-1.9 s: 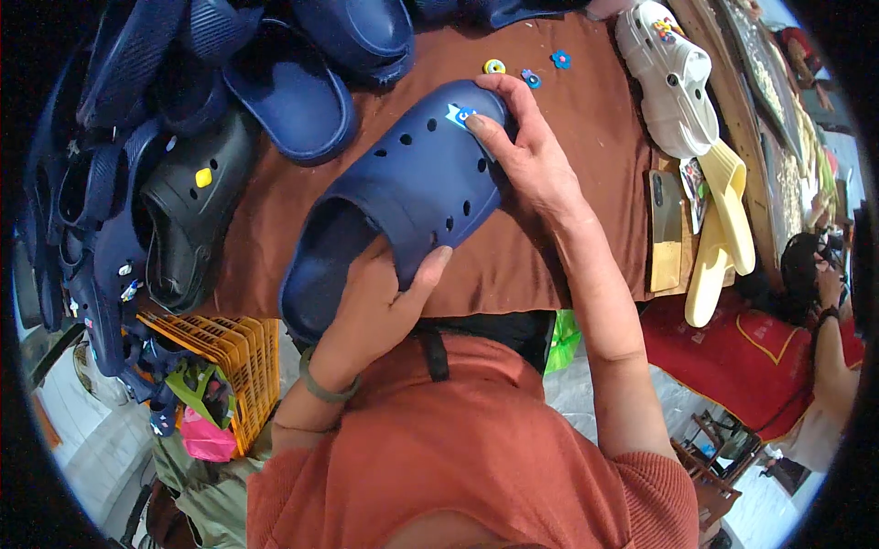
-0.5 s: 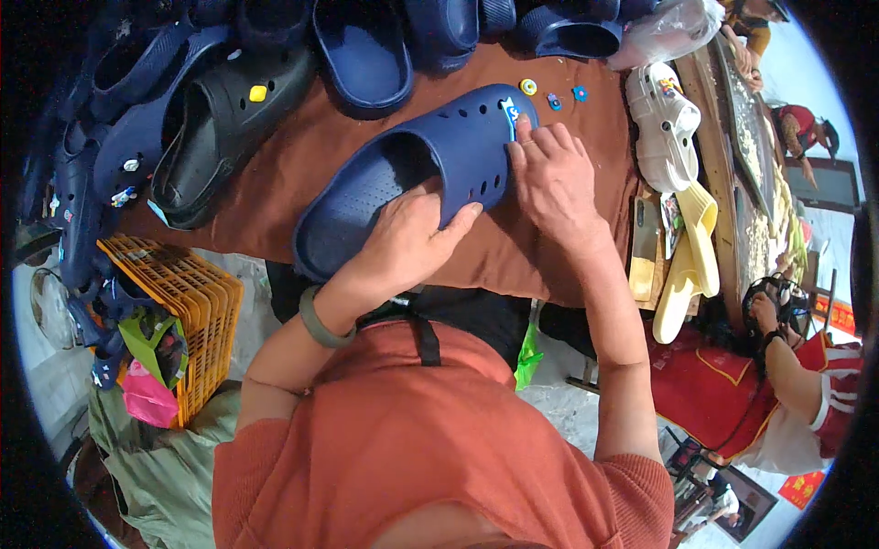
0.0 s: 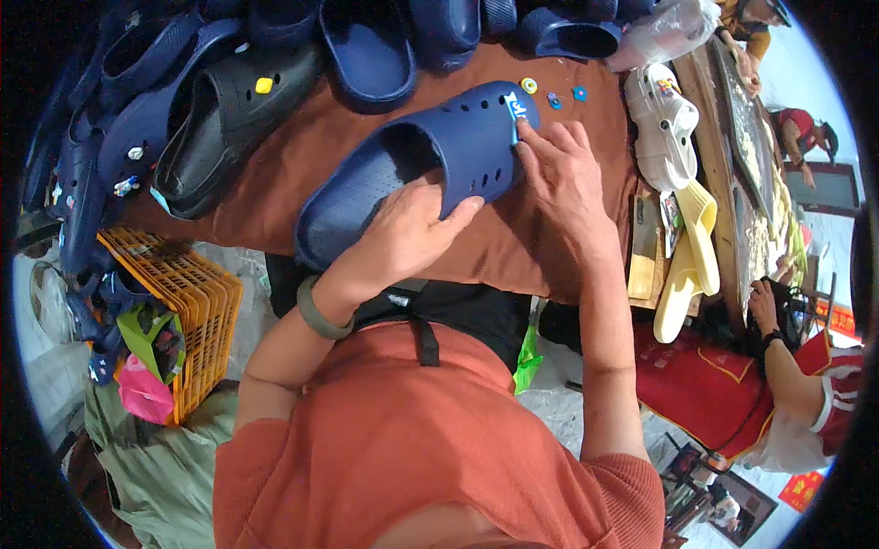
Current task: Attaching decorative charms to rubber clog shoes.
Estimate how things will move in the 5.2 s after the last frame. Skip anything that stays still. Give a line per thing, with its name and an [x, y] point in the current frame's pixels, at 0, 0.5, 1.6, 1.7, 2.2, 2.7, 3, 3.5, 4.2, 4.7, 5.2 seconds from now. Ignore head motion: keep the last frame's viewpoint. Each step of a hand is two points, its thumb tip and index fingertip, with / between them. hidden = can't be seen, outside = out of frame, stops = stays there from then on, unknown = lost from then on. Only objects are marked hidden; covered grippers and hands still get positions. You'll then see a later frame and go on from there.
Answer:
blue ALICE banner charm: [516, 115] [519, 120] [519, 120] [520, 126] [521, 125] [521, 127] [517, 123] [522, 125] [521, 126] [519, 125] [525, 139]
blue flower charm: [580, 93] [576, 94] [533, 105] [515, 104] [484, 107] [487, 111] [483, 114] [486, 108] [494, 115] [490, 123] [483, 108]
left hand: [473, 201]/[468, 182] [469, 204]/[464, 187] [472, 203]/[457, 197] [472, 201]/[457, 194] [472, 205]/[462, 186] [475, 205]/[461, 192] [474, 207]/[462, 190] [471, 208]/[462, 186] [475, 210]/[463, 194] [477, 209]/[470, 190] [463, 147]/[483, 130]
right hand: [525, 149]/[524, 124] [578, 100]/[585, 88] [530, 109]/[529, 98] [516, 109]/[515, 99] [486, 115]/[487, 107] [483, 118]/[472, 96] [481, 119]/[456, 101] [480, 117]/[465, 91] [492, 118]/[478, 89] [487, 127]/[466, 96] [511, 115]/[506, 101]

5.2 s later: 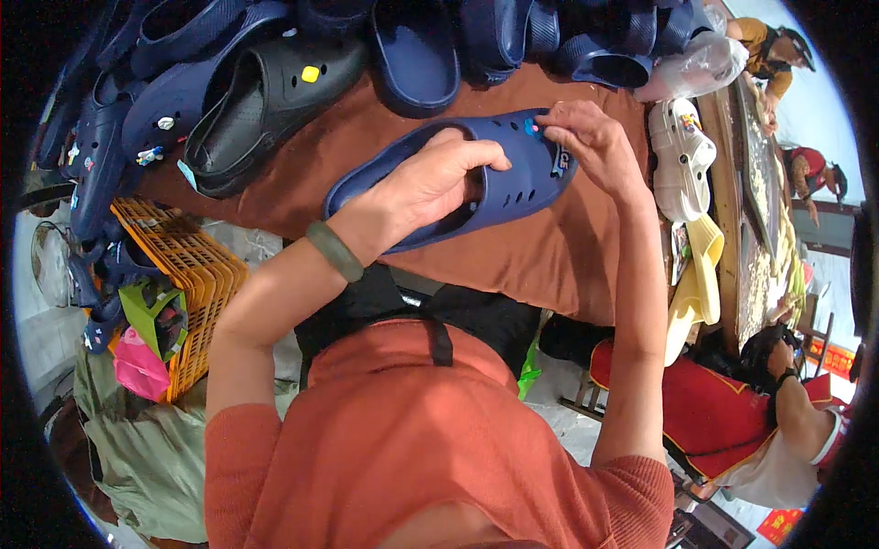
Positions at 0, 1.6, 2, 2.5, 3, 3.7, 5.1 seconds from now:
navy blue clog: [460, 181] [459, 164] [456, 170] [458, 168] [437, 173] [469, 164] [468, 164]
blue ALICE banner charm: [562, 161] [560, 135] [560, 139] [563, 135] [561, 138] [559, 143] [567, 141]
round yellow charm: hidden [521, 198] [511, 197] [511, 197] [501, 197] [501, 200] [512, 192]
small blue and pink charm: [585, 126] [585, 126] [585, 126] [585, 126] [586, 126] [588, 127] [534, 191]
left hand: [504, 160]/[522, 146] [488, 180]/[481, 196] [495, 183]/[479, 204] [495, 219]/[483, 202] [494, 221]/[480, 193] [491, 202]/[485, 183] [521, 197]/[496, 182]
right hand: [548, 135]/[545, 121] [522, 205]/[525, 189] [514, 201]/[519, 189] [521, 196]/[533, 188] [514, 184]/[521, 169] [584, 123]/[583, 117] [534, 212]/[542, 191]

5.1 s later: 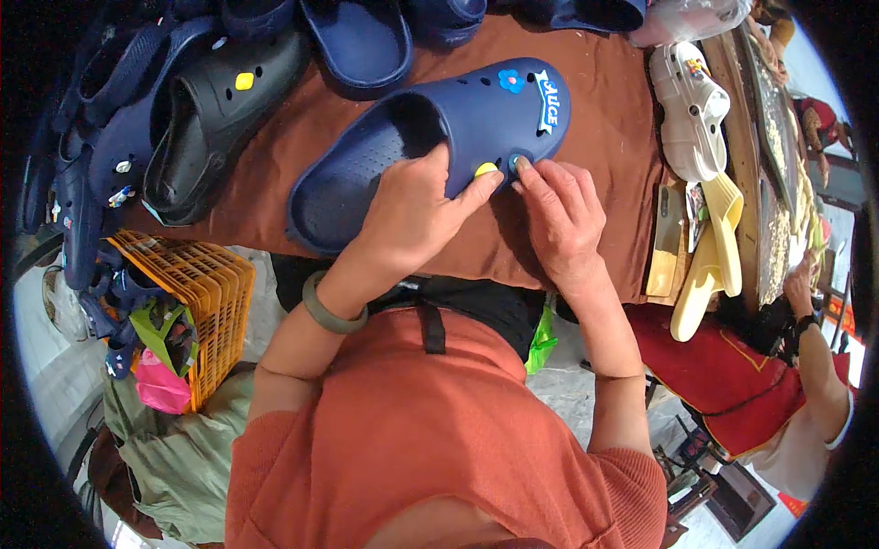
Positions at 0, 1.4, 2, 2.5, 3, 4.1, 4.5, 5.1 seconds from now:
navy blue clog: [431, 145] [429, 150] [412, 178] [416, 198] [299, 145] hidden hidden hidden
blue ALICE banner charm: [548, 102] [550, 115] [535, 173] [537, 179] [509, 17] hidden hidden hidden
blue flower charm: [511, 81] [515, 91] [503, 129] [502, 144] outside hidden hidden hidden
round yellow charm: [486, 172] [486, 182] [455, 217] [463, 234] [369, 182] hidden hidden hidden
small blue and pink charm: [518, 163] [511, 172] [489, 217] [495, 229] [446, 156] hidden hidden hidden
left hand: [497, 176]/[468, 161] [489, 192]/[463, 169] [451, 232]/[428, 208] [316, 223]/[289, 204] [151, 260]/[168, 191] unknown
right hand: [521, 187]/[524, 164] [521, 203]/[521, 169] [511, 127]/[513, 100] [516, 136]/[516, 111] [546, 129]/[520, 106] [506, 139]/[495, 129] [500, 153]/[489, 140] [494, 155]/[484, 143]

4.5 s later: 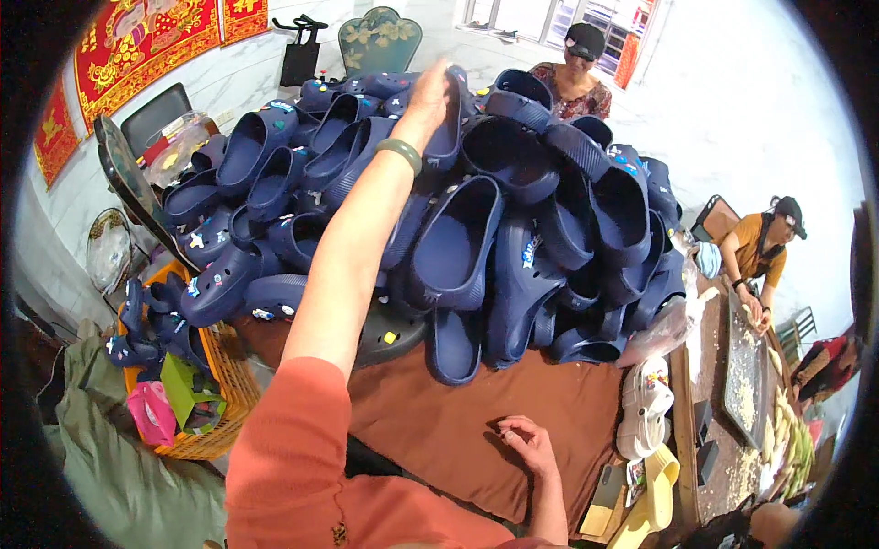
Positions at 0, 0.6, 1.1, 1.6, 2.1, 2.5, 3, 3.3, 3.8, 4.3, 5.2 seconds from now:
navy blue clog: [448, 117] [432, 101] [432, 101] hidden hidden hidden hidden hidden hidden hidden hidden
navy blue clog: [511, 158] [511, 158] [515, 158] [516, 221] [502, 436] [492, 446] [472, 442] [467, 432] [474, 437] [444, 425] [443, 430]
white and blue puppy charm: hidden hidden hidden hidden [567, 423] [564, 419] [539, 424] [540, 416] [546, 416] [506, 420] [511, 418]
blue flower charm: hidden hidden hidden hidden [563, 440] [565, 440] [536, 443] [536, 439] [550, 438] [491, 438] [490, 446]
small blue and pink charm: hidden hidden hidden hidden [541, 453] [547, 455] [514, 457] [510, 452] [533, 451] [459, 448] [459, 456]
small white bear charm: hidden hidden hidden hidden [522, 411] [528, 411] [498, 413] [496, 404] [516, 404] [455, 402] [455, 409]
left hand: [450, 56]/[450, 68] [482, 113]/[460, 119] [462, 133]/[452, 125] [427, 202]/[405, 194] [469, 483]/[478, 474] [401, 430]/[404, 438] [385, 459]/[373, 465] [370, 437]/[371, 442] [349, 419]/[349, 428] [443, 445]/[459, 434] [453, 445]/[461, 445]
right hand: [505, 435]/[502, 426] [501, 435]/[499, 426] [499, 436]/[498, 426] [507, 431]/[503, 423] [600, 406]/[585, 396] [575, 404]/[570, 399] [559, 408]/[548, 401] [555, 407]/[545, 399] [561, 406]/[551, 398] [542, 406]/[517, 398] [500, 422]/[501, 408]

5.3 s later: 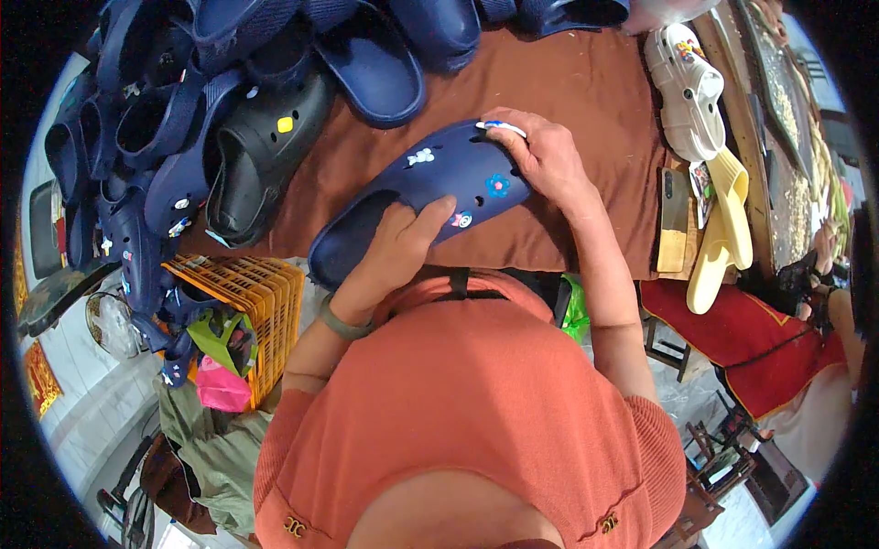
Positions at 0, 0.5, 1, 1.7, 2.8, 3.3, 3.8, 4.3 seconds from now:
navy blue clog: [423, 192] [428, 193] [436, 174] [433, 175] [440, 175] [436, 175] [433, 175] [437, 186]
white and blue puppy charm: [501, 128] [533, 95] [622, 74] stops
blue flower charm: [497, 185] [498, 180] [514, 153] hidden hidden hidden hidden [602, 81]
small blue and pink charm: [460, 220] [460, 216] [480, 188] [482, 189] [482, 164] [540, 105] [580, 68] [580, 68]
small white bear charm: [420, 156] [419, 155] [436, 132] [437, 131] [437, 131] [433, 133] stops
left hand: [444, 206]/[457, 199] [444, 203]/[456, 187] [459, 180]/[473, 157] [467, 163]/[478, 173] [463, 169]/[476, 169] [466, 170]/[481, 162] [475, 174]/[484, 146] [470, 180]/[477, 167]
right hand: [494, 131]/[489, 117] [545, 91]/[527, 91] [541, 132]/[541, 85] [520, 114]/[513, 104] [470, 183]/[494, 163] [561, 70]/[567, 71] [549, 72]/[556, 46] [433, 136]/[417, 130]

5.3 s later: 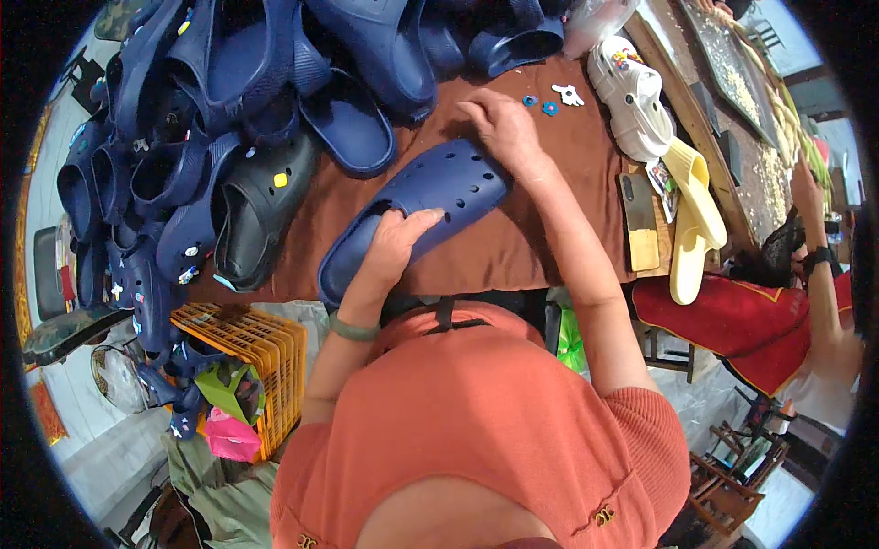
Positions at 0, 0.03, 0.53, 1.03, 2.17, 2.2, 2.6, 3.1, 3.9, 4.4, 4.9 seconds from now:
white and blue puppy charm: [567, 95] [567, 95] [565, 93] [562, 93] [465, 157] [465, 157] [467, 157] [471, 160] [476, 161] [468, 158] [467, 159]
blue flower charm: [549, 108] [549, 108] [549, 108] [549, 108] [549, 108] [549, 108] [549, 108] [556, 104] [505, 122] [493, 173] [477, 193]
small white bear charm: [471, 121] [473, 119] [503, 98] stops
left hand: [428, 217]/[437, 210] [429, 218]/[437, 210] [433, 215]/[443, 207] [435, 212]/[447, 202] [448, 216]/[458, 189] [449, 217]/[459, 191] [448, 216]/[460, 199] [442, 215]/[454, 196] [449, 218]/[444, 216] [443, 212]/[447, 208] [437, 201]/[443, 219]
right hand: [461, 107]/[466, 103] [472, 106]/[478, 100] [569, 97]/[580, 95] [555, 98]/[563, 90] [495, 178]/[482, 160] [495, 178]/[483, 160] [492, 178]/[482, 160] [553, 105]/[556, 97] [510, 126]/[505, 117] [500, 184]/[498, 168] [484, 202]/[482, 188]

